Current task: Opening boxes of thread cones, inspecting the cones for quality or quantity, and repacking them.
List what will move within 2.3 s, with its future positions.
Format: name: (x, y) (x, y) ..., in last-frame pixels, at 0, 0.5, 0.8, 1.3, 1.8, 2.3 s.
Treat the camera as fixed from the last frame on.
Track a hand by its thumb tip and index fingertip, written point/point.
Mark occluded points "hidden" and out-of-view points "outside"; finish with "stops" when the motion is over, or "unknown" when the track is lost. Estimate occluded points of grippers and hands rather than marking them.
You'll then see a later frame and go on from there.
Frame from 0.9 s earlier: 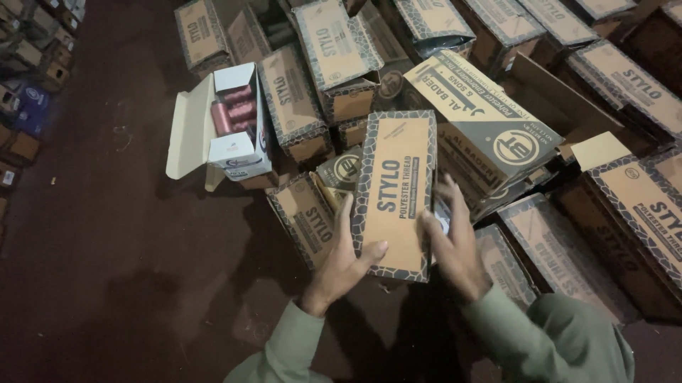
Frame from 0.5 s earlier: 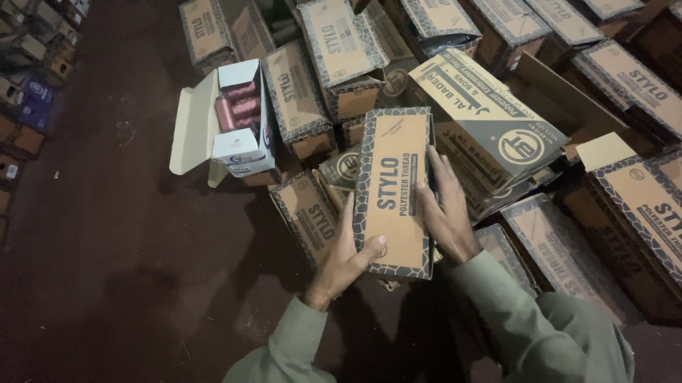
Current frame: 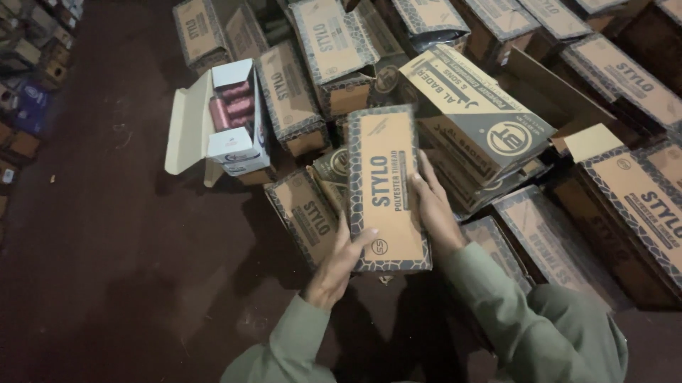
orange STYLO thread box: (388, 189) (383, 196) (384, 194) (400, 189) (447, 170) (444, 179)
left hand: (388, 228)/(346, 204) (372, 215)/(337, 201) (384, 208)/(345, 201) (396, 232)/(361, 214) (443, 257)/(420, 216) (458, 255)/(424, 227)
right hand: (405, 178)/(412, 149) (383, 172)/(376, 146) (396, 173)/(402, 137) (447, 258)/(425, 236) (487, 228)/(469, 229) (489, 227)/(491, 229)

